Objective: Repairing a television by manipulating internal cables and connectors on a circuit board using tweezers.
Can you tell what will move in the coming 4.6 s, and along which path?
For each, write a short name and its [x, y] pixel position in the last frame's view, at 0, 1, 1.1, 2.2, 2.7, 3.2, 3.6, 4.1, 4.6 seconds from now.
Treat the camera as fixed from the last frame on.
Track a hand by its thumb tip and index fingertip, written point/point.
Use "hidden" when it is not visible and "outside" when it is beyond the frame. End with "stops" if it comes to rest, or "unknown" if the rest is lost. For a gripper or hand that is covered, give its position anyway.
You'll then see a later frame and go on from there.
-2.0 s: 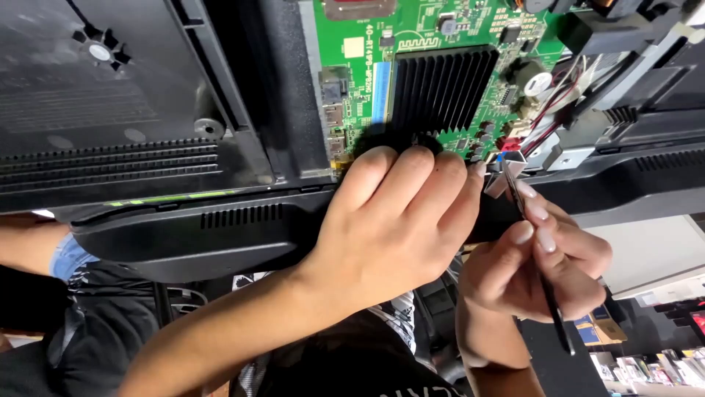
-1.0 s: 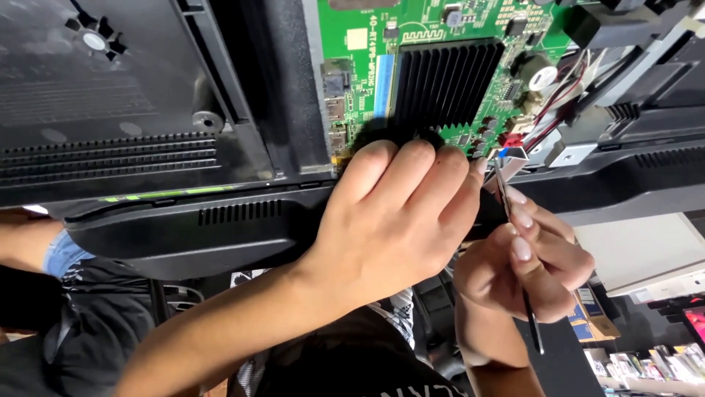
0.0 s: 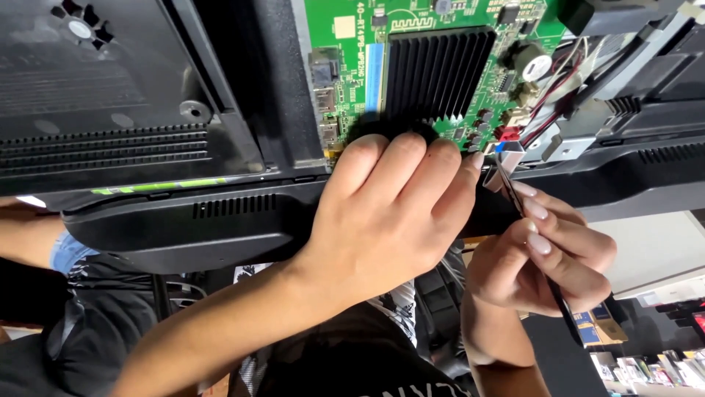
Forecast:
metal tweezers: [542, 254] [522, 253] [520, 253] [647, 116] [687, 101] [663, 94] [628, 117] [630, 121] [639, 118]
left hand: [473, 165]/[460, 171] [474, 160]/[448, 186] [478, 158]/[444, 191] [470, 171]/[453, 180] [462, 161]/[456, 188] [470, 157]/[460, 182] [468, 157]/[459, 190] [472, 158]/[462, 185] [468, 159]/[461, 192]
right hand: [525, 249]/[540, 250] [525, 217]/[523, 246] [517, 219]/[521, 247] [635, 143]/[645, 126] outside [667, 109]/[696, 80] [638, 121]/[646, 105] [632, 127]/[644, 105] [640, 126]/[658, 116]

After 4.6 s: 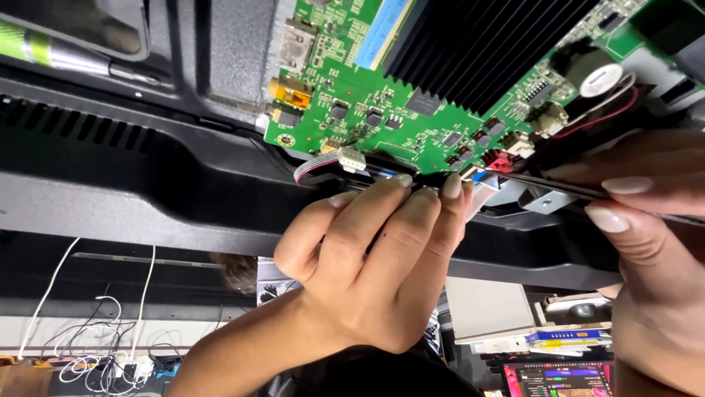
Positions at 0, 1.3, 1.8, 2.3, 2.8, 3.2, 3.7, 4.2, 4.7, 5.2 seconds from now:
metal tweezers: [608, 197] [576, 222] [576, 220] [569, 216] [636, 291] [586, 285] [578, 270] [574, 271] [576, 273] [571, 258]
left hand: [464, 181]/[436, 219] [464, 180]/[446, 204] [468, 180]/[452, 201] [469, 183]/[449, 206] [459, 191]/[458, 203] [489, 179]/[491, 189] [499, 176]/[492, 178] [501, 172]/[496, 175] [511, 167]/[500, 173] [499, 160]/[493, 169]
right hand: [609, 205]/[624, 201] [613, 255]/[593, 252] [581, 242]/[590, 244] [572, 238]/[602, 250] [616, 291]/[642, 281] [554, 259]/[576, 258] [546, 243]/[559, 241] [551, 238]/[559, 253] [556, 241]/[565, 257] [550, 238]/[561, 248]

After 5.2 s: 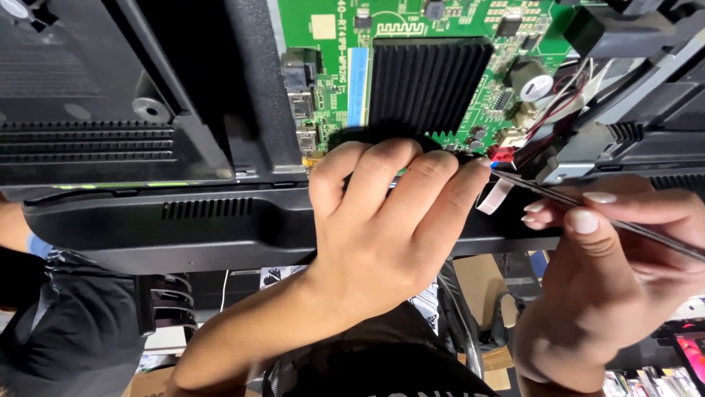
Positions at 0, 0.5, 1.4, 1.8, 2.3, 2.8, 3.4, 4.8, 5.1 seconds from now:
metal tweezers: [606, 219] [604, 205] [603, 251] [627, 261] [538, 264] [540, 216] [534, 206] [479, 214] [478, 213]
white ribbon cable with blue tip: [497, 194] [497, 194] [497, 194] [497, 194] [497, 194] [492, 189] [491, 176] [479, 177] [477, 183]
left hand: [470, 167]/[475, 171] [466, 165]/[475, 169] [474, 168]/[476, 171] [486, 164]/[479, 170] [461, 159]/[469, 168] [465, 165]/[473, 169] [466, 160]/[478, 168] [445, 154]/[452, 169] [447, 156]/[450, 167]
right hand: [577, 205]/[598, 211] [582, 201]/[598, 201] [565, 223]/[591, 232] [610, 246]/[620, 255] [501, 211]/[518, 186] [505, 183]/[515, 188] [513, 174]/[522, 209] [489, 158]/[528, 208] [495, 160]/[531, 213]

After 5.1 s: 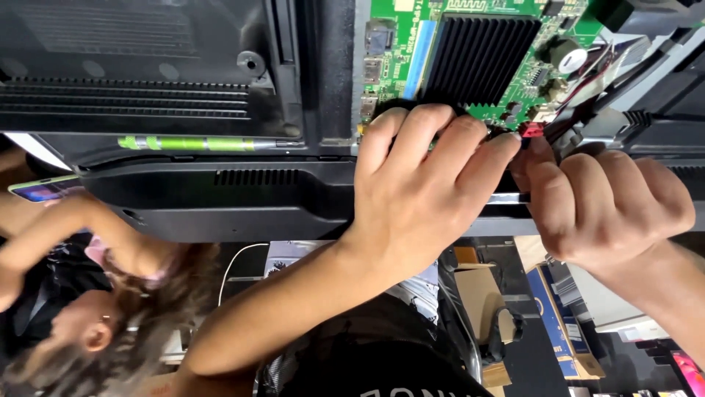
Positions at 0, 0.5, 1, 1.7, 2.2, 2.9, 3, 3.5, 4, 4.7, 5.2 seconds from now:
metal tweezers: [513, 198] [553, 215] [549, 147] [562, 135] [563, 197] [592, 200] [588, 194] [592, 180] [573, 221] [594, 221] outside
white ribbon cable with blue tip: [516, 168] [513, 176] [512, 175] [515, 179] [515, 178] [527, 191] [526, 191] [521, 169] stops
left hand: [506, 130]/[506, 142] [510, 132]/[509, 144] [485, 133]/[495, 153] [466, 125]/[498, 145] [477, 160]/[499, 154] [504, 195]/[528, 152] [503, 195]/[535, 149] [471, 250]/[498, 233] [488, 188]/[502, 194] [533, 156]/[542, 156] [532, 130]/[544, 146]
right hand: [533, 148]/[564, 198] [528, 171]/[551, 161] [525, 152]/[541, 127] [527, 140]/[536, 136] [541, 203]/[548, 175] [567, 201]/[579, 184] [567, 204]/[581, 181] [570, 203]/[591, 173] [526, 232]/[555, 175] [594, 248]/[604, 187] outside

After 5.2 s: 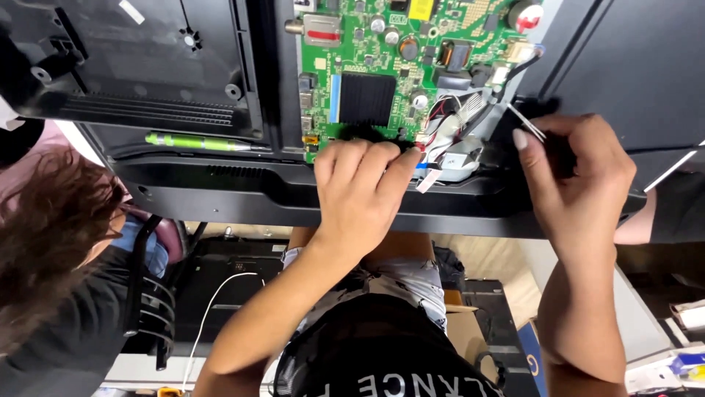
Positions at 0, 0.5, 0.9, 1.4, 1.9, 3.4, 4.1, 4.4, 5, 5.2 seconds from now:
metal tweezers: [529, 124] [460, 152] [458, 156] [467, 159] [470, 144] [463, 155] [447, 166] [441, 173] [439, 185] [436, 184]
left hand: [411, 146]/[416, 155] [407, 156]/[409, 160] [389, 171]/[400, 170] [376, 166]/[383, 161] [375, 162]/[378, 158] [402, 152]/[408, 152] [400, 147]/[406, 149] [407, 145]/[403, 155] [408, 173]/[411, 148] [411, 182]/[415, 152]
right hand: [523, 133]/[536, 134] [430, 156]/[450, 147] [425, 156]/[448, 148] [441, 148]/[460, 184] [438, 153]/[448, 167] [455, 152]/[442, 145] [423, 169]/[440, 147] [422, 148]/[435, 145] [428, 147]/[434, 143] [428, 153]/[434, 143]

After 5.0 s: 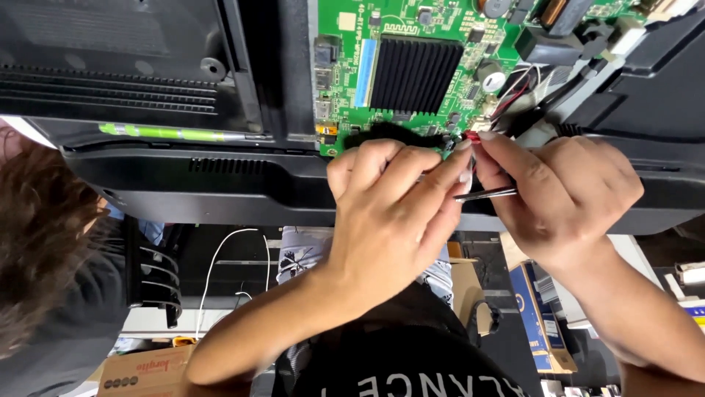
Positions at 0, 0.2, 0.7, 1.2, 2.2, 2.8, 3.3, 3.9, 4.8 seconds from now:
metal tweezers: [493, 194] [490, 192] [500, 193] [496, 190] [510, 194] [498, 205] [502, 201] [503, 199] [514, 206]
left hand: [460, 184]/[466, 151] [465, 198]/[470, 155] [468, 198]/[477, 160] [460, 200]/[476, 156] [447, 203]/[473, 151] [458, 197]/[471, 145] [452, 195]/[467, 144] [447, 204]/[466, 139] [427, 170]/[451, 147]
right hand: [484, 144]/[490, 136] [481, 151]/[489, 137] [474, 140]/[496, 147] [480, 150]/[495, 135] [478, 144]/[499, 141] [482, 146]/[483, 125] [467, 148]/[495, 144] [465, 144]/[493, 142] [475, 147]/[493, 146]

